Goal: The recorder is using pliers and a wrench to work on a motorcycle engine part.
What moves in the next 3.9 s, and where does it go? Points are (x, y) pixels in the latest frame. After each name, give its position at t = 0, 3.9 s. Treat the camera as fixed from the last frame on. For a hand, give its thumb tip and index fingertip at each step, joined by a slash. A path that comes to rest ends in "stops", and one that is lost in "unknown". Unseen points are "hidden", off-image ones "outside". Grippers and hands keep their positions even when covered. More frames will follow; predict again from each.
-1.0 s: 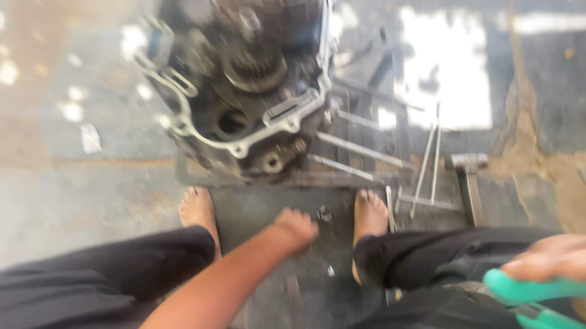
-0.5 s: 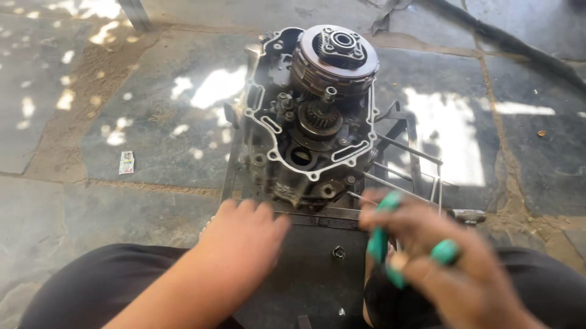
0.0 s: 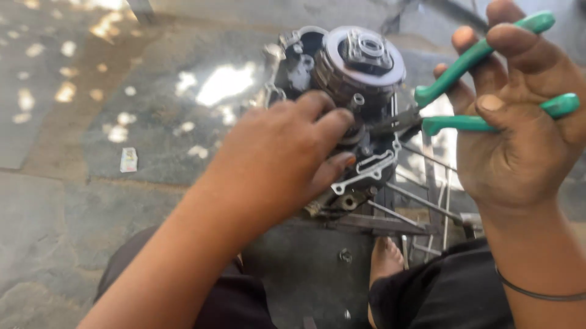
green-handled needle-nose pliers: (444, 105) (420, 36)
left hand: (346, 162)/(338, 119) (296, 163)/(273, 138)
right hand: (485, 100)/(492, 51) outside

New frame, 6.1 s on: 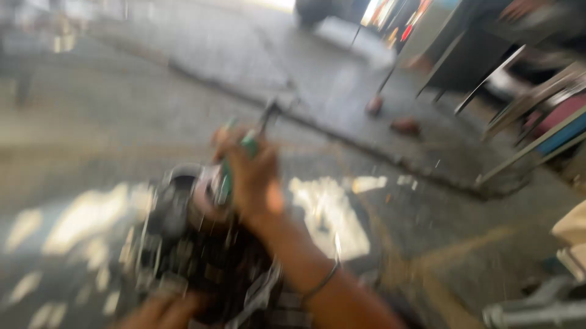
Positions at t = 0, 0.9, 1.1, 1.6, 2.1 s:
green-handled needle-nose pliers: (226, 178) (243, 178) (224, 186) (218, 170) (216, 166)
left hand: (211, 320)/(199, 290) (205, 236)/(192, 227) (217, 229)/(209, 212) (214, 227)/(211, 214) (202, 222)/(192, 205)
right hand: (227, 135)/(222, 146) (254, 133)/(246, 128) (232, 143)/(229, 135) (201, 141)/(216, 156) (197, 135)/(206, 147)

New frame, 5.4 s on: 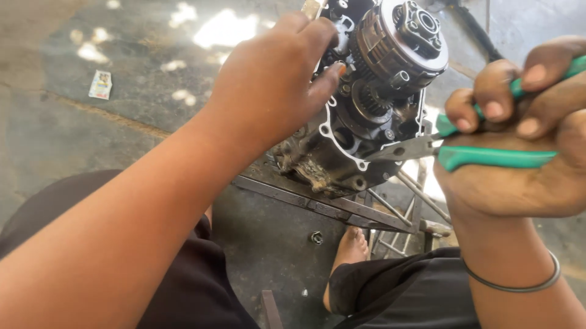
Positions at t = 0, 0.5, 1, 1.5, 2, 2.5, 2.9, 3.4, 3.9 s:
green-handled needle-nose pliers: hidden hidden (447, 161) (454, 147) (439, 120) (441, 127) (442, 118) (407, 101) (400, 71)
left hand: (337, 69)/(324, 38) (343, 68)/(329, 33) (325, 79)/(309, 48) (352, 102)/(338, 67) (342, 79)/(326, 45) (329, 76)/(312, 42) (308, 57)/(294, 33) (368, 77)/(348, 20) (445, 93)/(387, 14)

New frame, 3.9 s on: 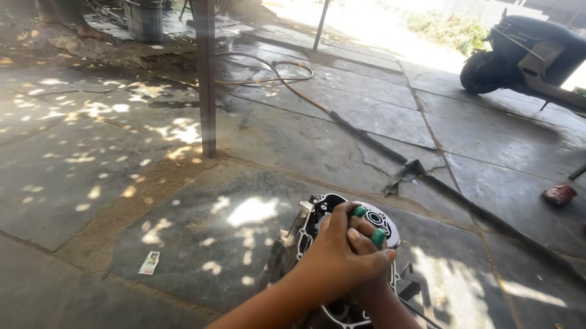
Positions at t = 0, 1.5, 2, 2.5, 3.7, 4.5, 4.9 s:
green-handled needle-nose pliers: (364, 233) (366, 241) (378, 230) (382, 227) (364, 199) (556, 283) outside
left hand: (386, 252)/(347, 203) (382, 266)/(353, 213) (394, 250)/(360, 205) (394, 260)/(359, 202) (376, 197)/(350, 205) (492, 295)/(455, 260) outside
right hand: (350, 235)/(344, 224) (349, 242)/(350, 250) (359, 237)/(351, 229) (347, 218)/(342, 229) (354, 196)/(353, 212) outside outside

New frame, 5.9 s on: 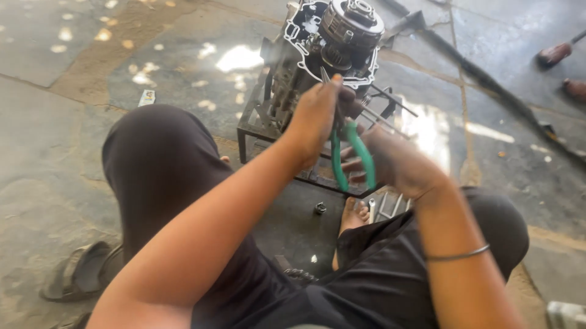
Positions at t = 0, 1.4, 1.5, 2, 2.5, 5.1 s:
green-handled needle-nose pliers: (343, 135) (381, 168) (381, 170) (381, 158) (372, 167) (363, 173)
left hand: (333, 79)/(348, 97) (361, 193)/(355, 196) (355, 186)/(357, 197) (369, 179)/(356, 195) (362, 184)/(351, 201) (345, 203)/(343, 202)
right hand: (365, 128)/(349, 149) (383, 163)/(365, 170) (381, 164)/(364, 170) (376, 160)/(362, 171) (364, 162)/(352, 174) (346, 181)/(341, 184)

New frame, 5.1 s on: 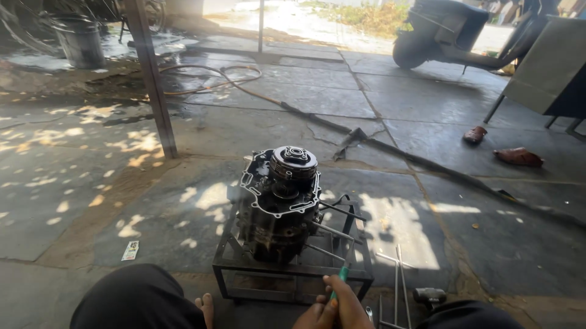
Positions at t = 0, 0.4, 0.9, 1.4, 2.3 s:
green-handled needle-nose pliers: (343, 272) (338, 268) (348, 263) (335, 272) (343, 254)
left hand: (333, 310)/(333, 308) (332, 294)/(332, 290) (342, 284)/(342, 301) (340, 289)/(337, 303) (335, 271)/(316, 286)
right hand: (326, 285)/(325, 289) (329, 267)/(323, 276) (338, 261)/(338, 271) (333, 252)/(329, 266) (329, 261)/(333, 267)

